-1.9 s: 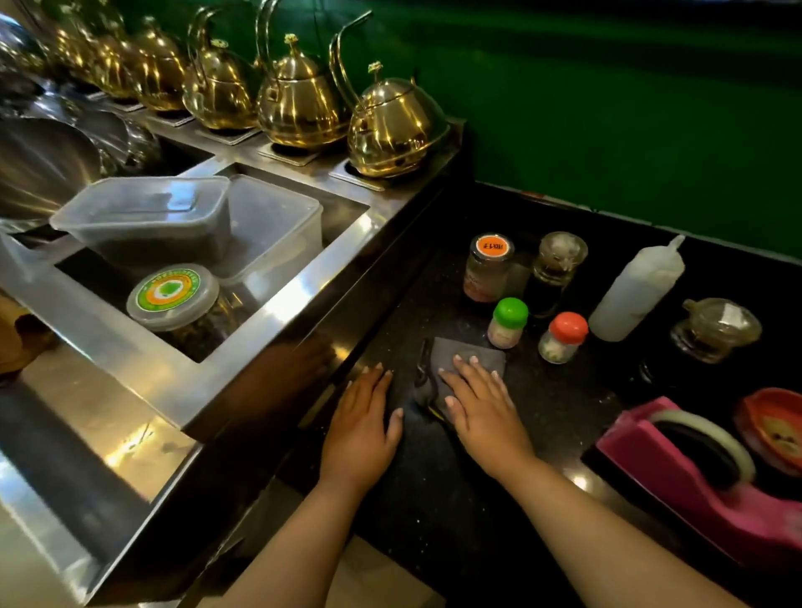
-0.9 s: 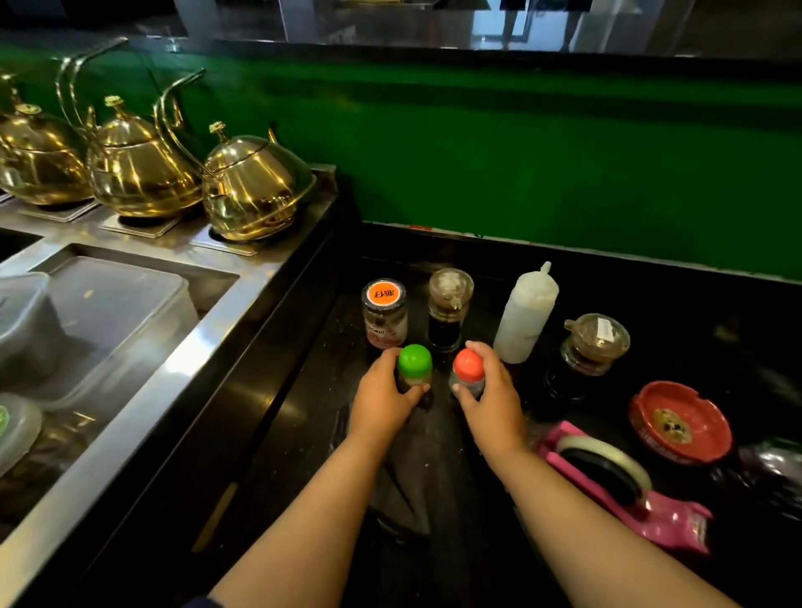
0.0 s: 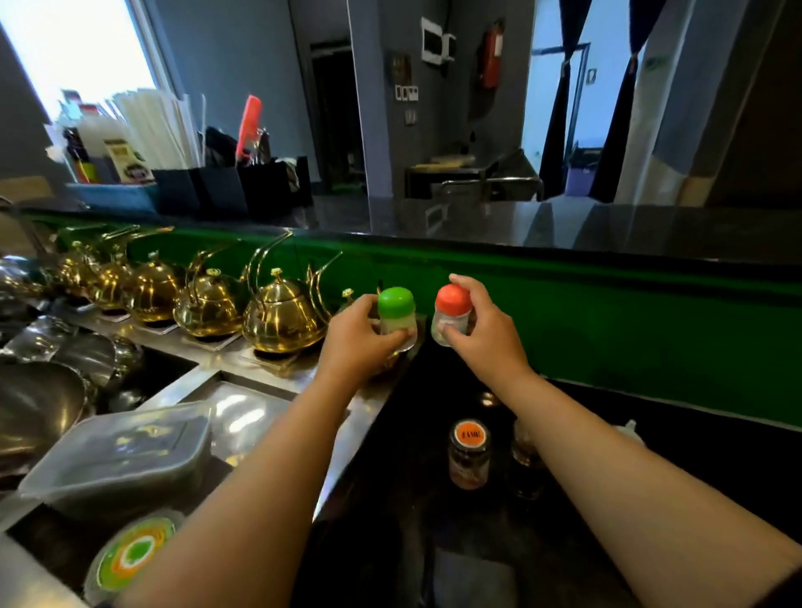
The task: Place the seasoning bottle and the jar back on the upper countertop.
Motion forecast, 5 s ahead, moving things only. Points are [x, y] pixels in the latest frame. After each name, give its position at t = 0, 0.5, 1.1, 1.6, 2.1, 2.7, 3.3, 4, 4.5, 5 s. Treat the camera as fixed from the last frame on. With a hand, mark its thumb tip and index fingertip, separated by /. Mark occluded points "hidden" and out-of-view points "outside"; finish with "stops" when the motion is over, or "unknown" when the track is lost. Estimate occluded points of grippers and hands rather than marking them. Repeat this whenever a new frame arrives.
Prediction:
green-capped shaker: [397, 317] [353, 197] [366, 203] stops
red-capped shaker: [451, 315] [395, 193] stops
jam jar with orange lid sticker: [469, 454] [469, 454] [469, 454] [469, 454] [469, 454] [469, 450] [468, 400] [411, 197] [417, 204] [421, 203]
glass cruet of dark sauce: [526, 459] [526, 459] [526, 459] [526, 459] [526, 459] [533, 453] [520, 386] [460, 171] [451, 184] [455, 188]
left hand: [412, 333]/[390, 304] [365, 203]/[347, 190] [376, 207]/[361, 199] [373, 207]/[342, 186] [440, 326]/[442, 316] [488, 476]/[461, 436] [492, 419]/[460, 381] [429, 183]/[402, 171] [430, 191]/[407, 180] [429, 214]/[408, 194]
right hand: [441, 327]/[449, 279] [388, 199]/[398, 169] [393, 206]/[406, 176] [407, 211]/[427, 187] [483, 349]/[481, 320] [509, 459]/[542, 424] [497, 406]/[521, 375] [444, 173]/[468, 154] [439, 188]/[459, 172] [448, 208]/[467, 195]

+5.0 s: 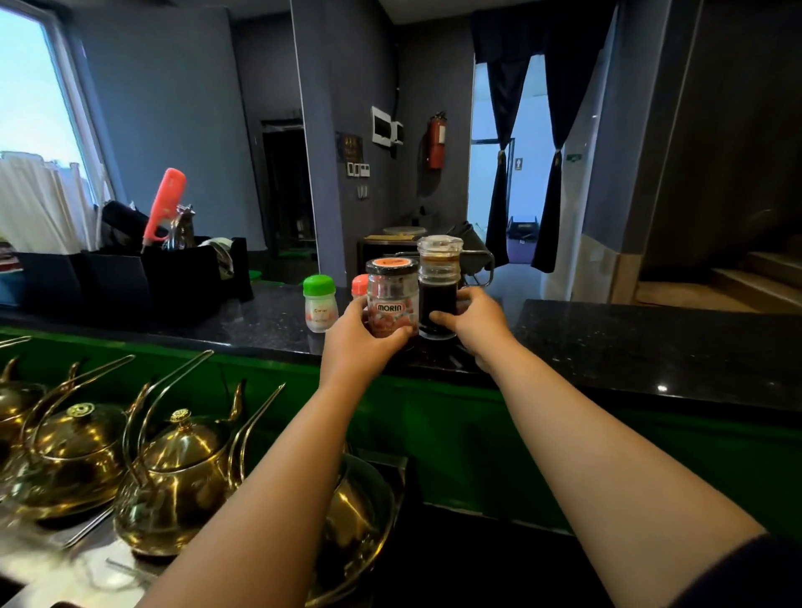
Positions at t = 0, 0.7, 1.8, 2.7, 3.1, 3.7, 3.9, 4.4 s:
jam jar with orange lid sticker: [392, 301] [394, 299] [368, 288] stops
glass cruet of dark sauce: [439, 287] [424, 274] [408, 259] stops
white squeeze bottle: hidden hidden outside [617, 605] [480, 333] [447, 294] [447, 291] [439, 287]
glass cruet with white-labelled lid: hidden hidden outside outside [598, 338] [496, 295] [493, 293] [478, 288]
left hand: [410, 327]/[379, 297] [422, 329]/[374, 306] outside outside/[589, 527] [520, 311]/[445, 264] [476, 273]/[427, 238] [474, 271]/[426, 235] [470, 336]/[415, 296]
right hand: [430, 313]/[451, 294] [425, 310]/[440, 291] outside outside/[762, 556] [590, 322]/[619, 273] [485, 277]/[506, 248] [479, 273]/[499, 249] [480, 299]/[491, 282]

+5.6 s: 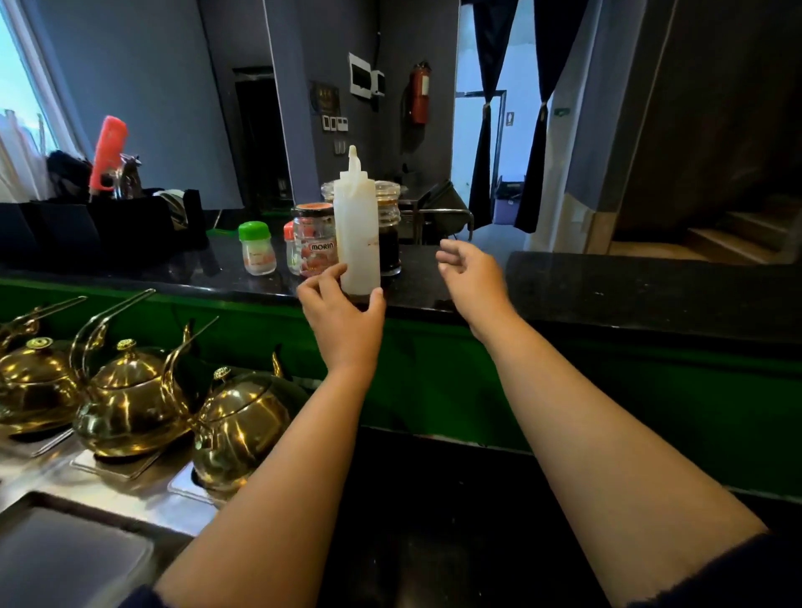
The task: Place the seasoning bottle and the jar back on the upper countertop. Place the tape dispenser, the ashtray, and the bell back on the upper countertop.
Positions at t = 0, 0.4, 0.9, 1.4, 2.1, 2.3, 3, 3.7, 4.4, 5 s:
left hand: [379, 288]/[344, 266] [531, 480]/[542, 469] outside outside outside outside outside outside outside outside
right hand: [444, 265]/[441, 243] [636, 487]/[622, 451] outside outside outside outside outside outside outside outside

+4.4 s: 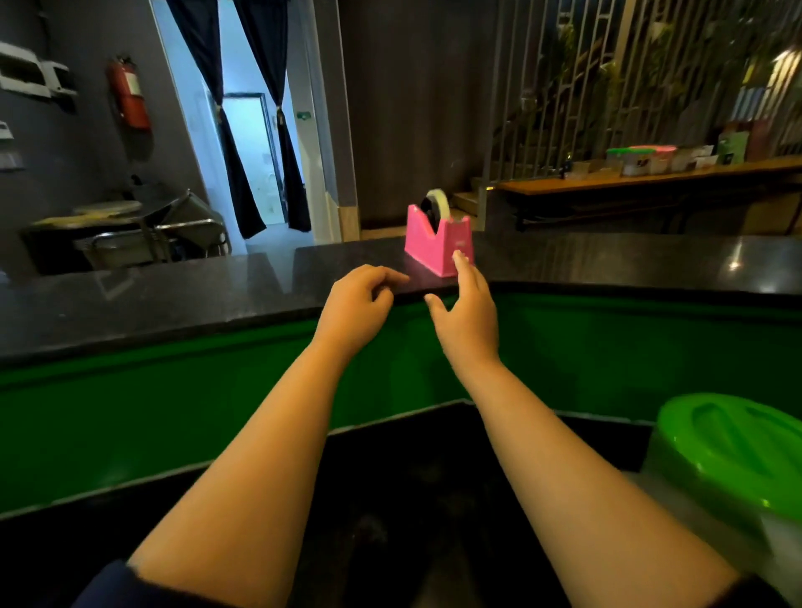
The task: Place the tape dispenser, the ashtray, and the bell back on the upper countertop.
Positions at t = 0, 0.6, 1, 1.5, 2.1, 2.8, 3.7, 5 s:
red ashtray: outside outside outside outside [283, 382] [305, 269] [308, 274] [312, 262]
chrome service bell: outside outside outside outside [361, 370] [366, 255] [364, 250] [374, 251]
left hand: [384, 287]/[407, 275] outside/[274, 579] outside outside/[229, 595] [295, 439]/[245, 334] [328, 284]/[281, 230] [332, 287]/[283, 238] [335, 269]/[275, 221]
right hand: [429, 294]/[460, 251] outside/[336, 569] outside outside/[358, 595] [339, 389]/[386, 337] [349, 264]/[383, 237] [352, 266]/[382, 234] [358, 265]/[393, 236]

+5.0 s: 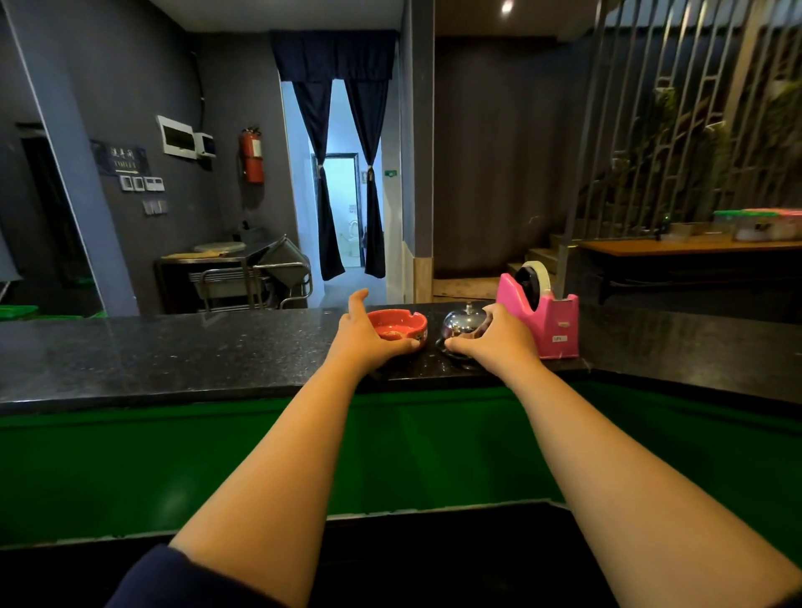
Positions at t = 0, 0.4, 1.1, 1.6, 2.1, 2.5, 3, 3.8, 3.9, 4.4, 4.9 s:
chrome service bell: [466, 330] [466, 329] [467, 335] [623, 382] [725, 341] [701, 341] [685, 332] [675, 390] [675, 390] hidden hidden
left hand: [421, 342]/[366, 288] [423, 338]/[370, 293] [407, 364]/[397, 356] [516, 401]/[517, 384] [627, 410]/[628, 342] [634, 419]/[625, 344] [634, 426]/[625, 344] [289, 502]/[295, 436] [171, 537]/[187, 462] outside outside
right hand: [444, 339]/[482, 309] [442, 343]/[483, 304] [441, 343]/[487, 312] [572, 382]/[629, 343] [660, 347]/[719, 317] [644, 352]/[697, 317] [642, 344]/[693, 310] [388, 457]/[405, 418] [291, 484]/[313, 441] outside outside

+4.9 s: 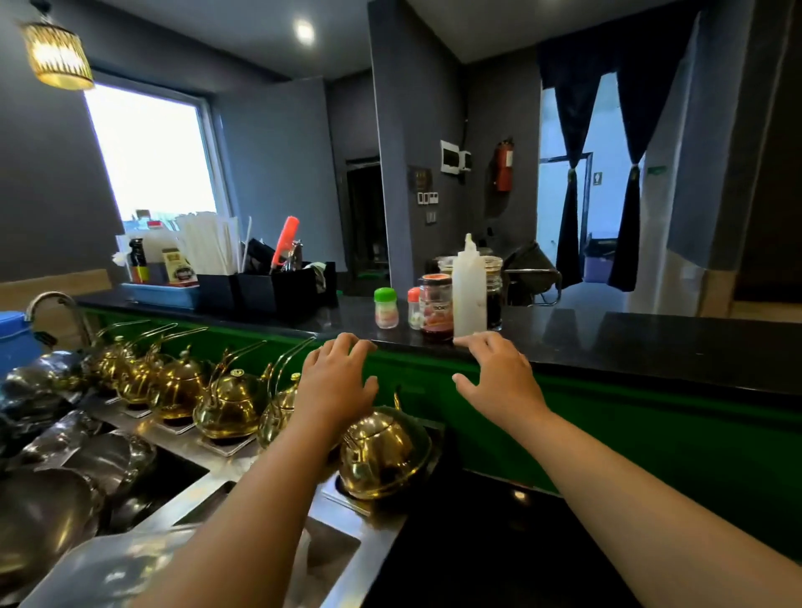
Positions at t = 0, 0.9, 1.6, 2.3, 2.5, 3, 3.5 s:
green-capped shaker: [386, 308] [387, 308] [402, 318] [406, 317] [405, 316] hidden hidden
left hand: [378, 374]/[374, 340] [391, 319]/[366, 293] [409, 327]/[392, 315] [415, 327]/[394, 314] [413, 325]/[387, 302] [438, 292]/[413, 266] [446, 291]/[421, 279]
right hand: [453, 372]/[455, 337] [422, 355]/[417, 343] [431, 357]/[422, 341] [464, 329]/[492, 310] [470, 330]/[497, 308] stops

